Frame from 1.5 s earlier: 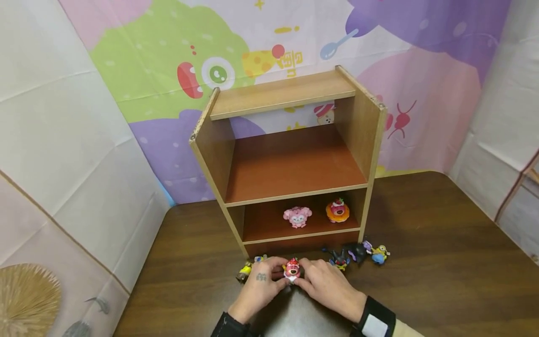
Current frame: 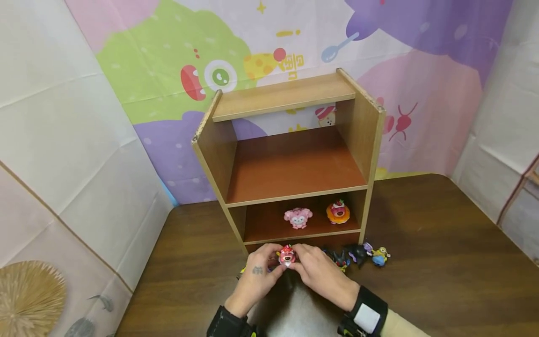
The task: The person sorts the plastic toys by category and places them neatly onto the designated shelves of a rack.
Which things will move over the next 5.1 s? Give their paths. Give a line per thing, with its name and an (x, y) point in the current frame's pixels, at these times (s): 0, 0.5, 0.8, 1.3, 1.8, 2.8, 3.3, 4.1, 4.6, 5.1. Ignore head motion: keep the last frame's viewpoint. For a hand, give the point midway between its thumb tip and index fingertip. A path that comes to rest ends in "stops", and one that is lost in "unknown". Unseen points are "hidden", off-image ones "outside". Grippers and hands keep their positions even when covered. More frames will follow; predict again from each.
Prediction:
pink bear figurine in white cup: (286, 256) (275, 244) (272, 241) (268, 235) (263, 232) (261, 225) (261, 222) (262, 220) stops
left hand: (283, 253) (272, 241) (269, 238) (265, 233) (259, 231) (256, 223) (256, 220) (256, 217) stops
right hand: (285, 255) (276, 243) (272, 241) (269, 235) (264, 233) (263, 226) (262, 223) stops

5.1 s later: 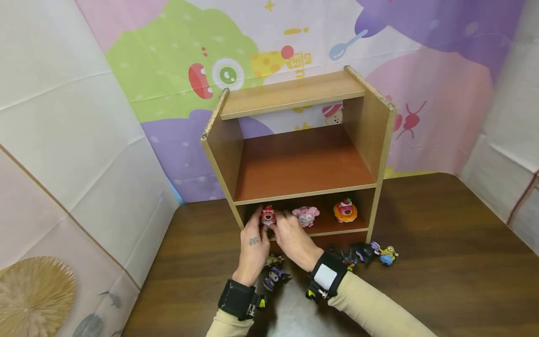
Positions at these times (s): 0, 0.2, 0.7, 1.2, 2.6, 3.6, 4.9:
yellow Pikachu figurine with dark hood: (348, 256) (348, 256) (348, 256) (348, 256) (348, 256) (348, 259) (326, 257)
left hand: (262, 213) (262, 212) (262, 217) (259, 223) (319, 249) (337, 257) (316, 253)
right hand: (269, 218) (269, 217) (271, 222) (277, 230) (330, 239) (345, 254) (324, 256)

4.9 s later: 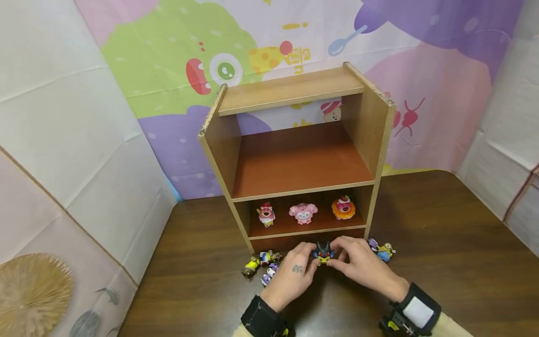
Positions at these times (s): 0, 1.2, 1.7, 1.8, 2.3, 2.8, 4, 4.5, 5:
yellow Pikachu figurine with dark hood: (323, 254) (315, 242) (314, 239) (313, 239) (311, 234) (308, 228) (305, 203) (303, 199) (303, 192)
left hand: (314, 250) (306, 238) (305, 236) (307, 236) (303, 231) (301, 226) (298, 204) (295, 201) (297, 193)
right hand: (322, 253) (314, 239) (313, 237) (314, 237) (311, 232) (308, 226) (306, 203) (303, 199) (304, 192)

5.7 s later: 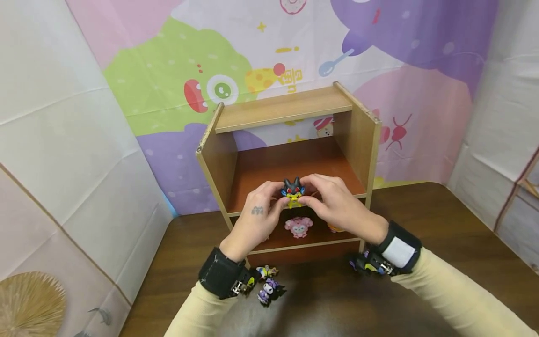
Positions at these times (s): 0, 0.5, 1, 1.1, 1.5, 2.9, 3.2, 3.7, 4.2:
yellow Pikachu figurine with dark hood: (293, 193) (293, 189) (293, 185) (292, 184) stops
left hand: (286, 193) (286, 189) (286, 184) (285, 183) (284, 181) (273, 191) (268, 201) (267, 229) (265, 247)
right hand: (293, 192) (293, 188) (293, 183) (293, 182) (292, 180) (305, 183) (308, 196) (300, 225) (282, 253)

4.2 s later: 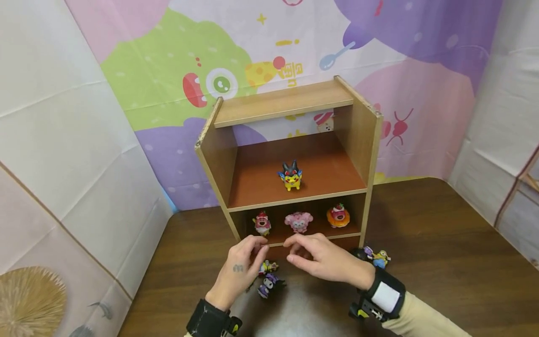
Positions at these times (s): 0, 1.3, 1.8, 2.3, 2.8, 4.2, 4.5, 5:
black figurine with purple bow: (269, 285) (269, 285) (273, 282) (275, 280) (275, 280) (291, 275) (297, 270) (303, 263)
left hand: (265, 243) (268, 270) (268, 270) (269, 267) (270, 272) (285, 268) (290, 264) (295, 255)
right hand: (282, 248) (274, 281) (274, 277) (275, 272) (275, 273) (290, 269) (295, 264) (300, 256)

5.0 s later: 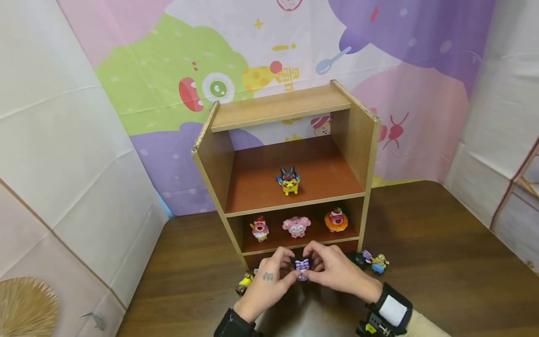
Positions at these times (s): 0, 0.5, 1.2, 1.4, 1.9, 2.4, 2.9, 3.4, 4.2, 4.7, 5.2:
black figurine with purple bow: (302, 269) (306, 263) (317, 250) (320, 246) (324, 235) (331, 221) (335, 206) (337, 190) (338, 179) (335, 173) (332, 169)
left hand: (294, 259) (297, 254) (308, 243) (310, 240) (314, 229) (321, 215) (324, 203) (327, 187) (328, 174) (325, 168) (323, 165)
right hand: (299, 261) (303, 255) (313, 243) (316, 239) (320, 229) (328, 215) (332, 200) (335, 186) (332, 178) (331, 172) (329, 170)

